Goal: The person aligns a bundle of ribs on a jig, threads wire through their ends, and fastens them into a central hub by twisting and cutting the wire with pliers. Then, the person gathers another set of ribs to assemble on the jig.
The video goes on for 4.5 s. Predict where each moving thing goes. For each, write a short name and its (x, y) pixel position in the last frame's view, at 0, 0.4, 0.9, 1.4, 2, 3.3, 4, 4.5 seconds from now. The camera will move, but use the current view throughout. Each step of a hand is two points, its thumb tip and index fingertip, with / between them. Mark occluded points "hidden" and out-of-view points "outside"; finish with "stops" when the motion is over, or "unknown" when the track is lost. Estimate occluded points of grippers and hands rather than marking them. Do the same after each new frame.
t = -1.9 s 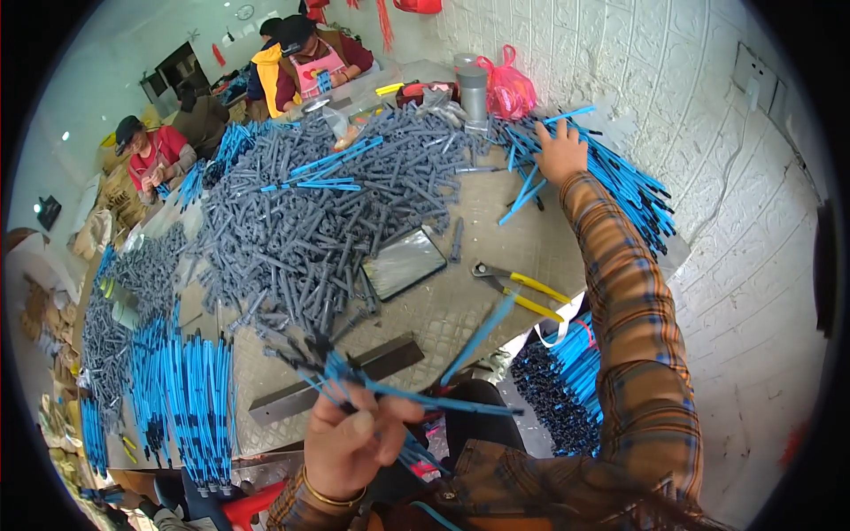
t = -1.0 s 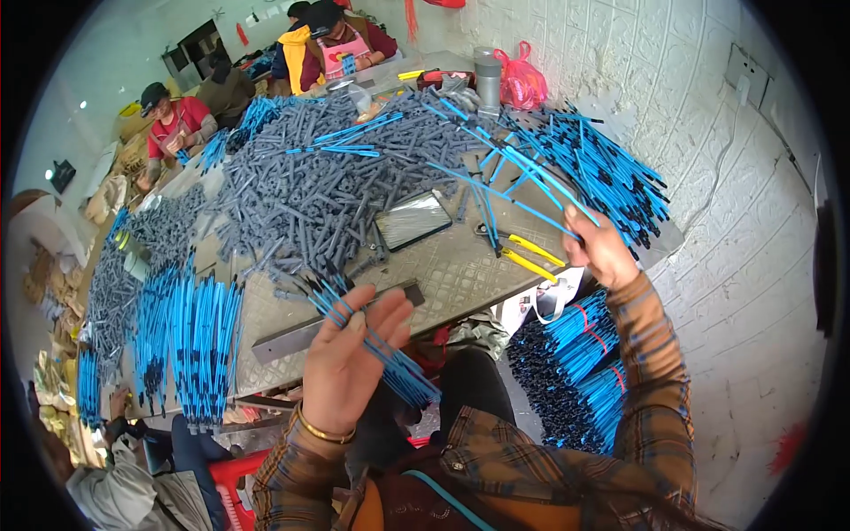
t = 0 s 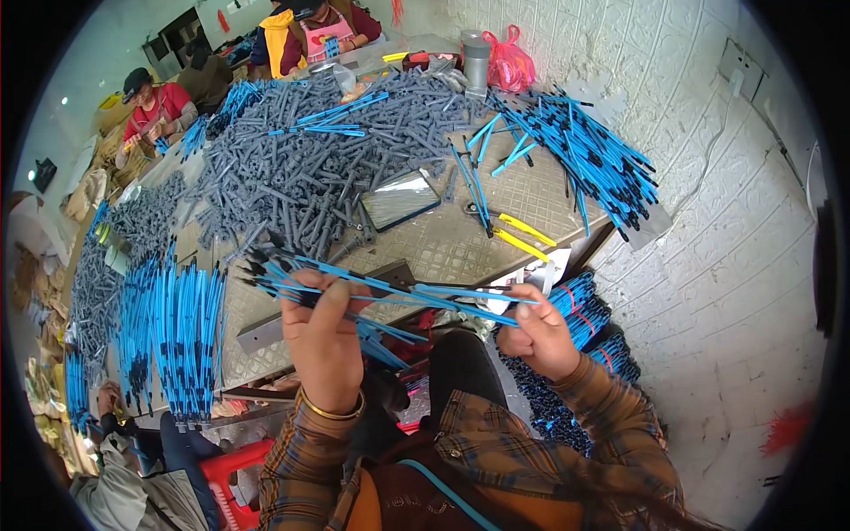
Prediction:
bundle of blue ribs with black tips: (332, 295) (347, 316) (357, 271) (362, 269) (354, 311) (392, 276) (380, 288) (367, 291)
left hand: (335, 289)/(318, 277) (336, 322)/(338, 302) (366, 257)/(361, 243) (367, 257)/(356, 246) (348, 348)/(361, 318) (340, 248)/(374, 227) (390, 280)/(388, 249) (341, 263)/(342, 249)
right hand: (521, 306)/(502, 301) (482, 191)/(493, 192) (510, 304)/(508, 314) (484, 329)/(473, 300) (533, 137)/(540, 139) (507, 335)/(501, 337) (501, 341)/(493, 344) (469, 370)/(462, 353)

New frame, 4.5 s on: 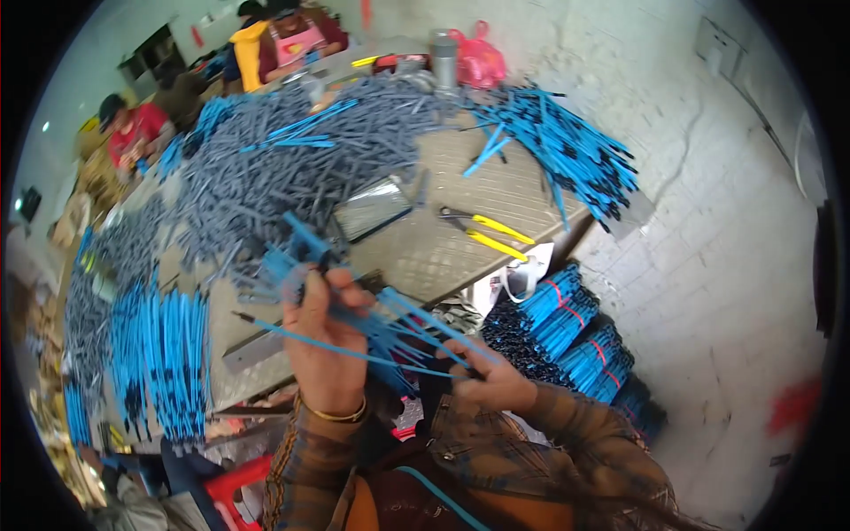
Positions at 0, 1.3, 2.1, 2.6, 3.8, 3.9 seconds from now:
bundle of blue ribs with black tips: (343, 308) (327, 381) (290, 362) (270, 381) (275, 466) (277, 464)
left hand: (315, 282)/(315, 267) (338, 425)/(356, 415) (287, 342)/(278, 328) (279, 370)/(275, 363) (258, 447)/(289, 454) (261, 452)/(292, 463)
right hand: (455, 378)/(447, 361) (577, 89)/(577, 83) (455, 364)/(444, 365) (393, 431)/(380, 414) (356, 463)/(302, 392) (356, 470)/(298, 397)

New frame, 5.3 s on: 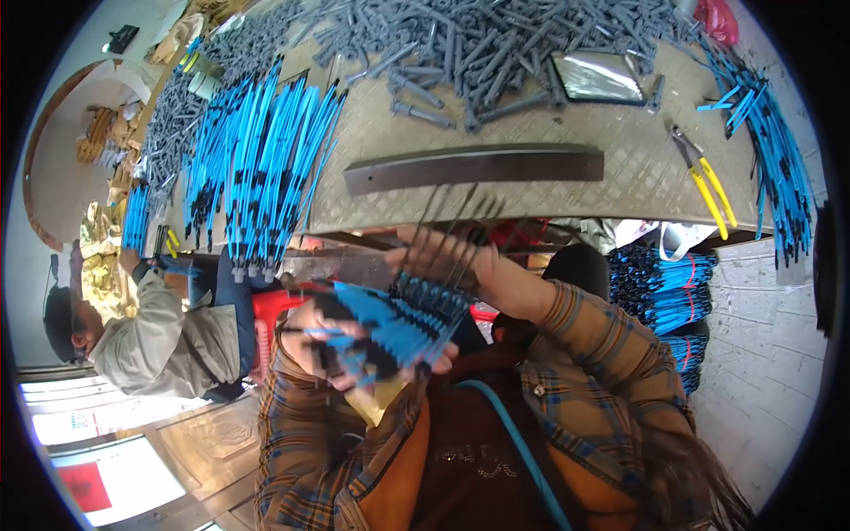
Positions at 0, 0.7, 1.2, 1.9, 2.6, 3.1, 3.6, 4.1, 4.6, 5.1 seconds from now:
bundle of blue ribs with black tips: (396, 319) (417, 217) (424, 199) (431, 208) (433, 210) (434, 210) (435, 211) (437, 216) (438, 219) (439, 223)
thin metal wire: hidden hidden (532, 94) (432, 184) (428, 188) (424, 190) (426, 196) (419, 210) (413, 217) (394, 223)
left hand: (394, 308)/(432, 313) (436, 273)/(455, 232) (446, 217)/(456, 198) (452, 228)/(462, 208) unknown
right hand: (469, 257)/(404, 233) (590, 70)/(596, 67) (534, 85)/(535, 77) (496, 197)/(473, 176) (500, 200)/(478, 181) (497, 201)/(476, 183) (491, 212)/(471, 194) (485, 222)/(464, 200) (466, 228)/(452, 207) (457, 234)/(435, 212)

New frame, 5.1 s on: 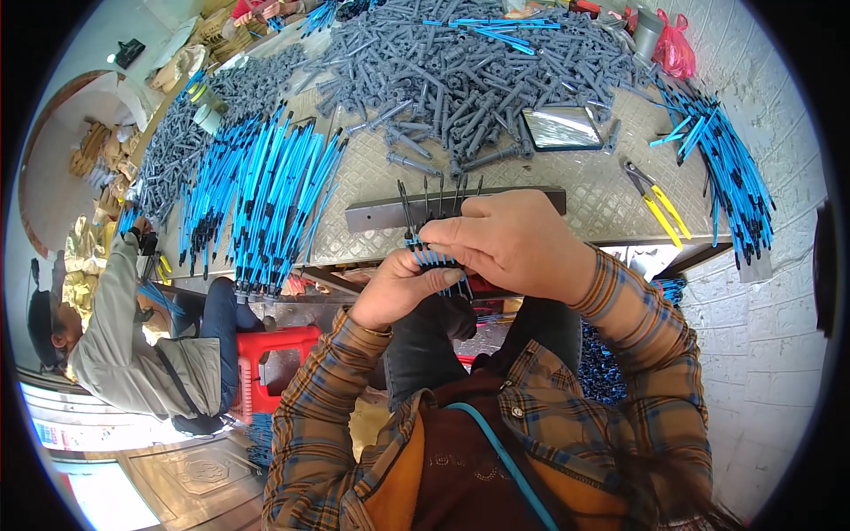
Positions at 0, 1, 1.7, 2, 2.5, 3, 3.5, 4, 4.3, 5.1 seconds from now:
thin metal wire: (405, 243) (411, 234) (410, 220) (419, 229) (420, 235) (426, 246) (436, 256) (444, 264) stops
thin metal wire: hidden hidden (518, 134) (471, 213) (470, 219) (459, 220) (445, 225) hidden hidden hidden
left hand: (454, 276)/(465, 261) (447, 272)/(460, 262) (449, 258)/(461, 248) (451, 261)/(464, 255) (448, 265)/(463, 257) (455, 273)/(468, 262) (455, 280)/(468, 265) (457, 286)/(469, 270) stops
right hand: (454, 253)/(438, 234) (546, 121)/(545, 111) (532, 134)/(526, 130) (509, 226)/(494, 215) (509, 231)/(488, 218) (509, 239)/(489, 224) (483, 248)/(463, 222) (484, 251)/(455, 225) (471, 258)/(449, 231) (475, 247)/(455, 225)

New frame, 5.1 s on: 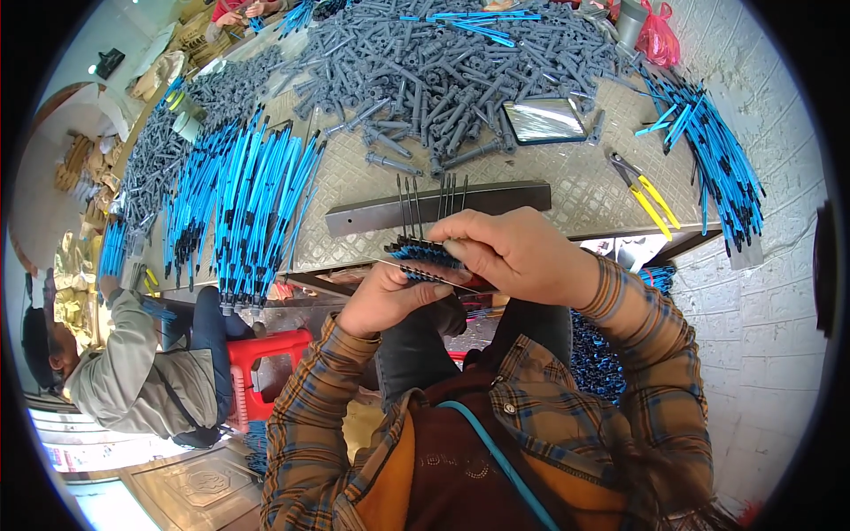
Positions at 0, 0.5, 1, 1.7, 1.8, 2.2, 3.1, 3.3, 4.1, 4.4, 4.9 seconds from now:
thin metal wire: (428, 273) (425, 272) (418, 260) (417, 260) (419, 261) (422, 264) (426, 264) (427, 266) (430, 251) (422, 245) (419, 251)
thin metal wire: hidden hidden hidden hidden hidden hidden hidden hidden (441, 229) (429, 223) (408, 236)
right hand: (458, 250)/(437, 228) (445, 258)/(426, 234) (447, 243)/(427, 222) (444, 243)/(427, 228) (438, 245)/(422, 228) (435, 240)/(416, 227) (420, 244)/(413, 231) (421, 242)/(414, 230) (472, 226)/(475, 217) (468, 224)/(466, 214) (546, 125)/(550, 120)

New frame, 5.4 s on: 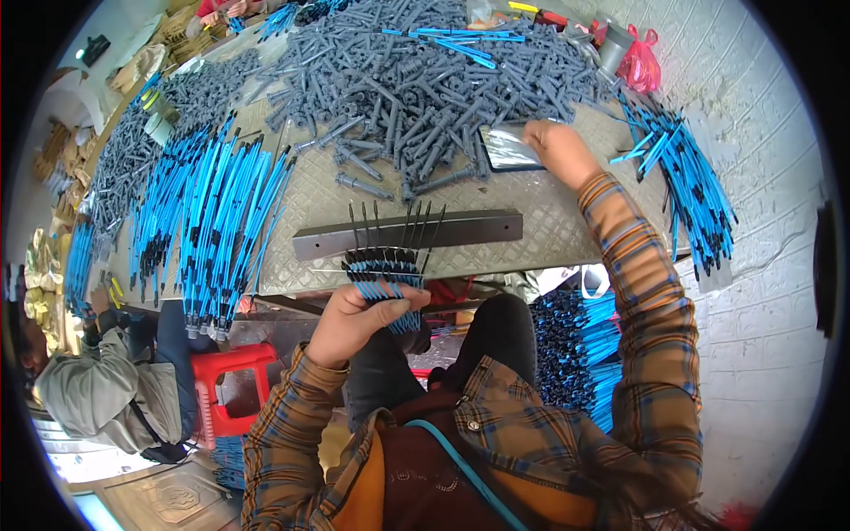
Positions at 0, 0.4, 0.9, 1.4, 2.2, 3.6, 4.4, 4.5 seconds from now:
bundle of blue ribs with black tips: (386, 276) (389, 278) (387, 275) (386, 275) (384, 278) (362, 279) (378, 289) (386, 336)
thin metal wire: (382, 273) (385, 275) (382, 276) (380, 277) (382, 283) (347, 270) (357, 278) (367, 344)
thin metal wire: (348, 269) (360, 262) (364, 248) (362, 249) (368, 253) (347, 244) (364, 258) (380, 331)
thin metal wire: (511, 135) (514, 140) (473, 208) (470, 205) (421, 199) (349, 204) (383, 233) (405, 233)
left hand: (405, 306)/(418, 296) (405, 307)/(419, 300) (407, 308)/(418, 293) (406, 308)/(415, 295) (405, 310)/(416, 298) (375, 313)/(393, 296) (389, 326)/(404, 317) (398, 377)/(416, 367)
right hand: (526, 140)/(530, 138) (523, 140)/(524, 139) (502, 222)/(485, 208) (498, 217)/(479, 205) (454, 205)/(435, 199) (366, 205)/(359, 201) (423, 250)/(410, 235) (438, 277)/(417, 263)

